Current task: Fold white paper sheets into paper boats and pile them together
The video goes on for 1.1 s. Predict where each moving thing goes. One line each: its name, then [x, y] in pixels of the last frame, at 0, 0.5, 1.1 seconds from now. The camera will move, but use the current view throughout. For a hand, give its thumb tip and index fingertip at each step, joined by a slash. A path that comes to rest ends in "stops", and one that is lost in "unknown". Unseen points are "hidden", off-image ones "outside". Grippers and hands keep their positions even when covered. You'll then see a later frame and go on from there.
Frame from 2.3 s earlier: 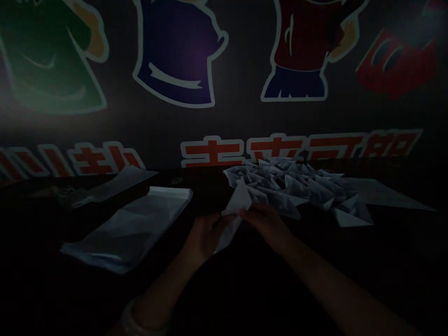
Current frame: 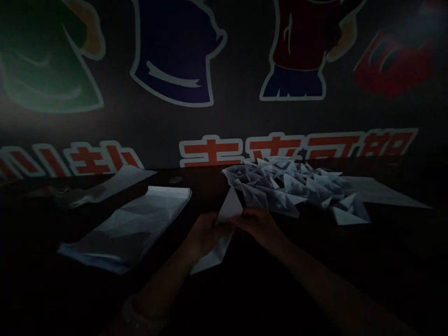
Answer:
left hand: [236, 226]/[232, 230] [241, 237]/[238, 233] [231, 218]/[233, 234]
right hand: [232, 219]/[236, 227] [239, 209]/[246, 224] [237, 216]/[243, 227]

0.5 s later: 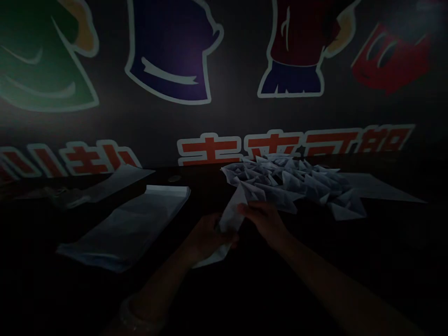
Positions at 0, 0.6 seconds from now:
left hand: [240, 234]/[237, 230] [229, 215]/[231, 231]

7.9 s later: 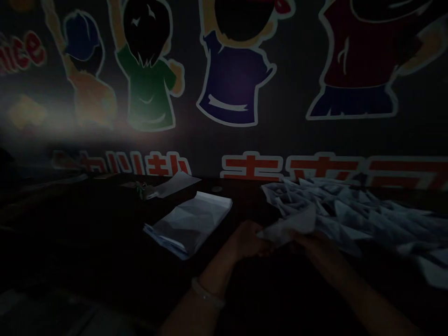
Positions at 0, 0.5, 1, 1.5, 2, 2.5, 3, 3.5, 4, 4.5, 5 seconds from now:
white paper boat: [288, 227] [286, 223] [282, 220] [277, 221] [275, 219] [271, 218] [274, 219] [278, 221] [274, 223] [278, 229] [282, 232]
left hand: [276, 248]/[271, 249] [267, 222]/[267, 229] [258, 216]/[265, 220] [254, 214]/[255, 213] [257, 208]/[261, 208] [249, 205]/[254, 203] [253, 207]/[257, 206] [256, 213]/[259, 211] [253, 217]/[250, 232] [252, 219]/[247, 230] [258, 221]/[254, 233]
right hand: [293, 226]/[291, 230] [301, 219]/[300, 221] [302, 217]/[302, 223] [295, 221]/[290, 214] [303, 218]/[286, 220] [295, 224]/[290, 219] [299, 223]/[293, 224] [301, 224]/[295, 227] [301, 224]/[295, 223] unknown

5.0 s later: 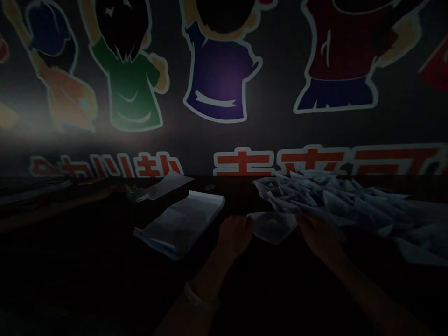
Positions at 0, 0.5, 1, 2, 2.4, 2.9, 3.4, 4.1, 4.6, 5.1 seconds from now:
white paper boat: [273, 226] [271, 225] [283, 219] [262, 222] [265, 221] [259, 222] [274, 212] [281, 203] stops
right hand: [297, 216]/[293, 224] [299, 214]/[293, 219] [300, 212]/[297, 219] [288, 216]/[287, 230] [291, 221]/[287, 220] [283, 224]/[277, 219] [290, 220]/[287, 223] [300, 213]/[294, 208] [289, 220]/[284, 219] [289, 220]/[283, 220]

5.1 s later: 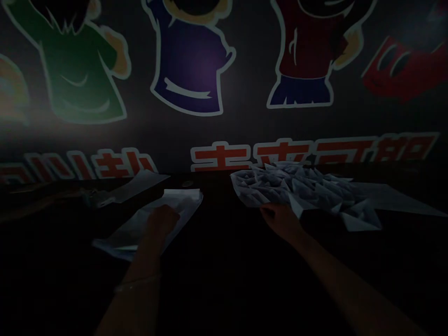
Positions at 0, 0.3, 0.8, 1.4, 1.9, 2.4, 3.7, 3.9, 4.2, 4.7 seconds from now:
white paper sheet: [151, 220] [151, 219] [152, 220] [151, 220] [152, 221] [152, 222] [236, 216] [239, 217] [240, 224] [240, 217]

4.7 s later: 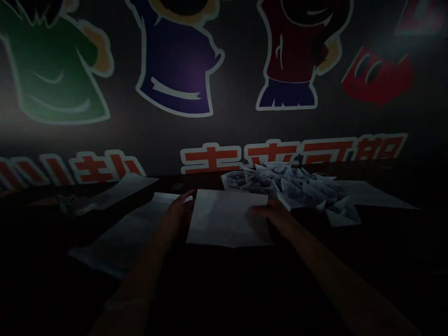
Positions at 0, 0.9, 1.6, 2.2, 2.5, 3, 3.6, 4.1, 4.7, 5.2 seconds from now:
white paper sheet: [228, 219] [223, 196] [240, 257] [231, 213] [228, 217] [229, 245] [234, 239] [230, 239] stops
right hand: [251, 209]/[248, 203] [226, 247]/[218, 215] [265, 188]/[249, 201] [252, 203]/[248, 202] [252, 207]/[245, 200] [247, 226]/[236, 220] [243, 239]/[233, 228] [246, 238]/[241, 238] [244, 241]/[245, 243] [242, 246]/[240, 244]

